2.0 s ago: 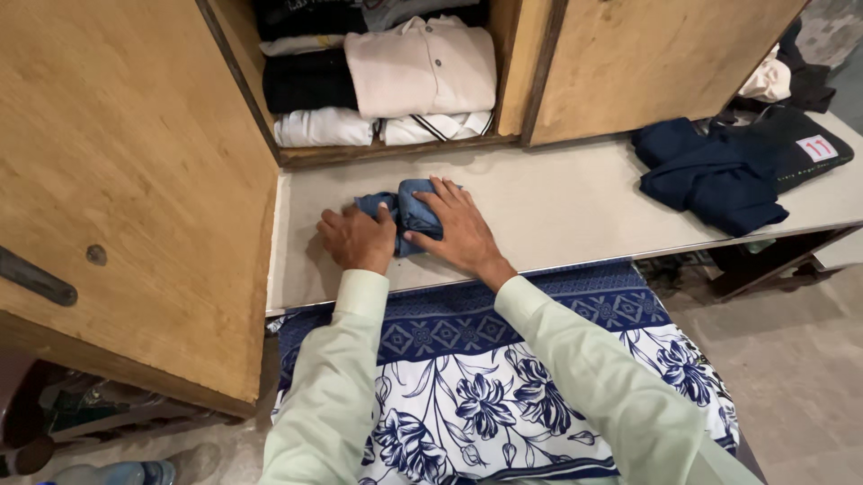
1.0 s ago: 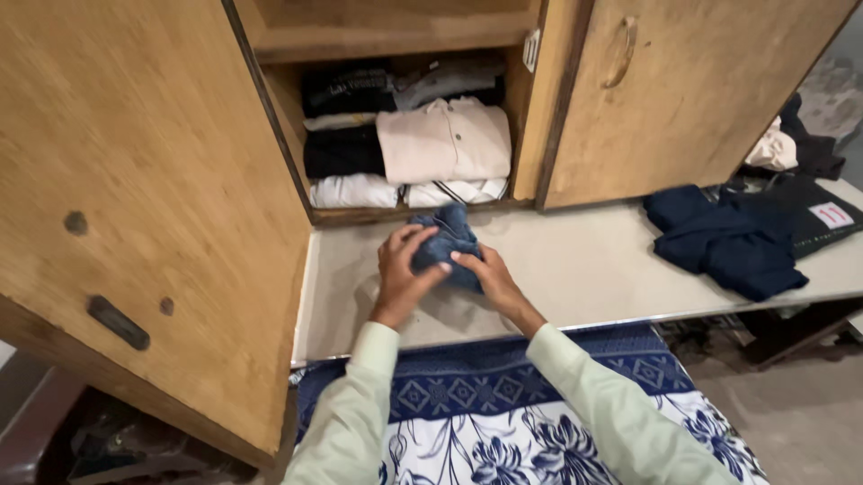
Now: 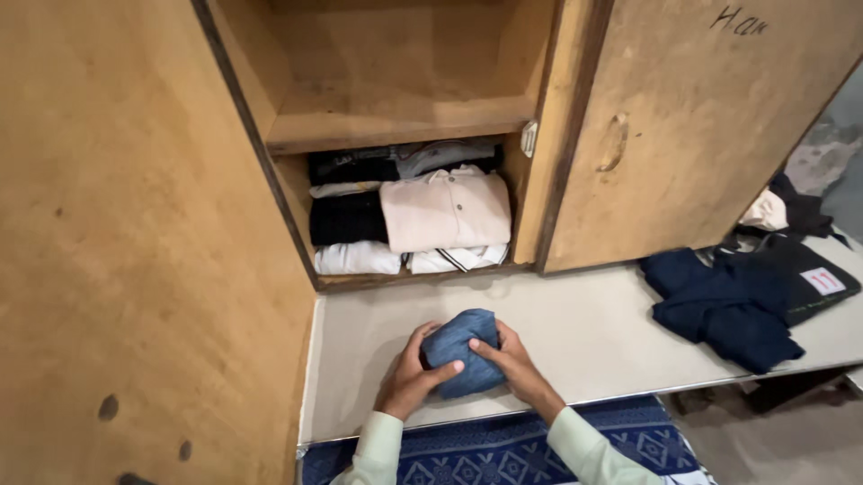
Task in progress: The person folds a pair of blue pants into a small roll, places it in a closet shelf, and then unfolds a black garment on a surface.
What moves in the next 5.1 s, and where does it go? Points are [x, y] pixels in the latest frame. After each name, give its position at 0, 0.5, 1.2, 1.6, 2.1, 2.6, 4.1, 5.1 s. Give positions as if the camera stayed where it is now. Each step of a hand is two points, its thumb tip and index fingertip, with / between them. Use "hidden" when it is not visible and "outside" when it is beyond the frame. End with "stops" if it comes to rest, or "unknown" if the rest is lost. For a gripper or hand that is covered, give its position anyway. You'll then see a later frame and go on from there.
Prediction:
blue denim pants: [464, 352] [464, 289] [474, 178] [493, 172] [491, 178] [497, 188] stops
black shirt with grey sleeves: [805, 276] [805, 276] [805, 276] [805, 276] [805, 276] [805, 276] [808, 289] [568, 303]
left hand: [459, 365]/[445, 332] [448, 288]/[435, 269] [480, 182]/[464, 168] [476, 189]/[477, 161] [479, 193]/[475, 166] [484, 199]/[478, 169] [666, 343]/[654, 309] [520, 346]/[537, 340]
right hand: [472, 343]/[469, 325] [473, 273]/[479, 257] [482, 187]/[482, 169] [481, 191]/[479, 168] [473, 191]/[473, 176] [504, 242]/[491, 203] [797, 309]/[851, 334] [631, 315]/[624, 292]

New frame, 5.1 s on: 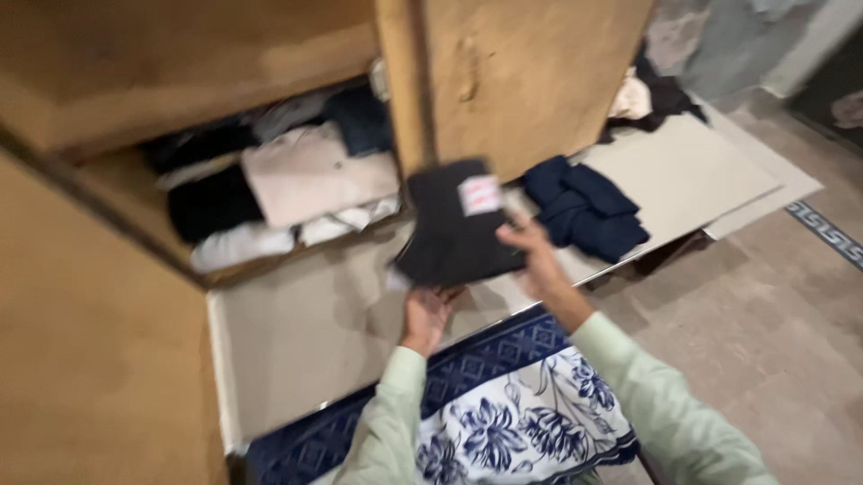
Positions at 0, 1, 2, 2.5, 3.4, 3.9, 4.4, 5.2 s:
black shirt with grey sleeves: [456, 226] [356, 308] [387, 305] [401, 310] [407, 308] [410, 309] [420, 305] [413, 306]
left hand: [423, 277]/[439, 266] [390, 286]/[363, 264] [355, 324]/[336, 291] [305, 349]/[293, 320] [319, 325]/[294, 297] [290, 341]/[267, 316] [351, 329]/[312, 311] [262, 365]/[246, 331]
right hand: [504, 230]/[498, 208] [412, 273]/[389, 275] [378, 321]/[366, 287] [432, 299]/[415, 273] [384, 317]/[372, 285] [421, 299]/[409, 271] [393, 327]/[379, 293] [431, 314]/[416, 279]

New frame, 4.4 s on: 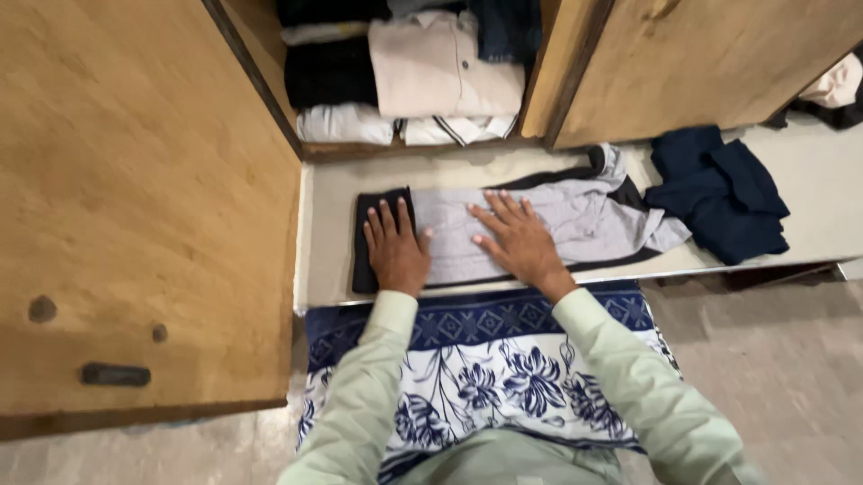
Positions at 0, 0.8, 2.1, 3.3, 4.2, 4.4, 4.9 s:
black shirt with grey sleeves: [506, 232] [497, 231] [484, 234] [491, 217] [487, 223] [486, 227] [484, 250]
left hand: [430, 233]/[399, 202] [340, 237]/[334, 201] [379, 152]/[375, 146] [416, 178]/[425, 152] [387, 266]/[392, 252] [385, 278]/[390, 263] [407, 370]/[409, 363]
right hand: [475, 243]/[471, 206] [515, 244]/[511, 205] [579, 181]/[581, 172] [547, 181]/[549, 160] [562, 257]/[562, 251] [568, 284]/[567, 277] [621, 353]/[616, 350]

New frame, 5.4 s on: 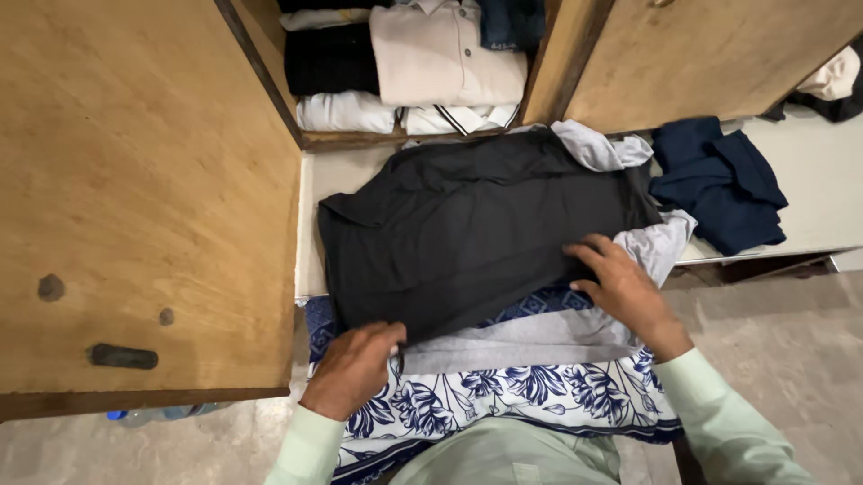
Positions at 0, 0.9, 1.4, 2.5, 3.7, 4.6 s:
black shirt with grey sleeves: [485, 236] [494, 270] [496, 285] [450, 273] [438, 237] [432, 239]
left hand: [386, 353]/[400, 340] [387, 233]/[377, 204] [360, 314]/[357, 310] [380, 211]/[382, 183] [407, 220]/[383, 189] [480, 320]/[486, 299]
right hand: [576, 287]/[570, 249] [604, 331]/[605, 330] [543, 242]/[567, 208] [483, 218]/[476, 196] [567, 238]/[574, 202] [508, 217]/[526, 198]

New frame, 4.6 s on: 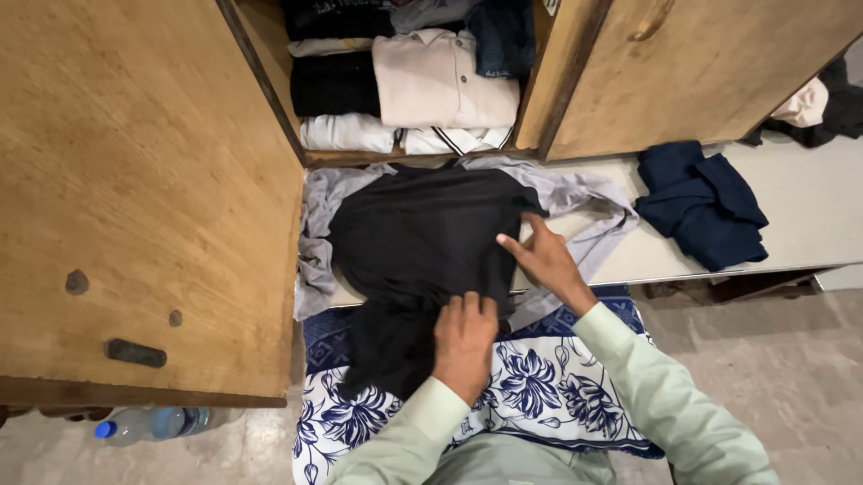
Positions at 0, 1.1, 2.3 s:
black shirt with grey sleeves: [434, 256] [471, 256] [458, 260]
left hand: [480, 336]/[486, 316] [395, 260]/[361, 250] [389, 299]/[361, 288]
right hand: [508, 237]/[525, 219] [594, 188]/[613, 177] [569, 229]/[581, 226]

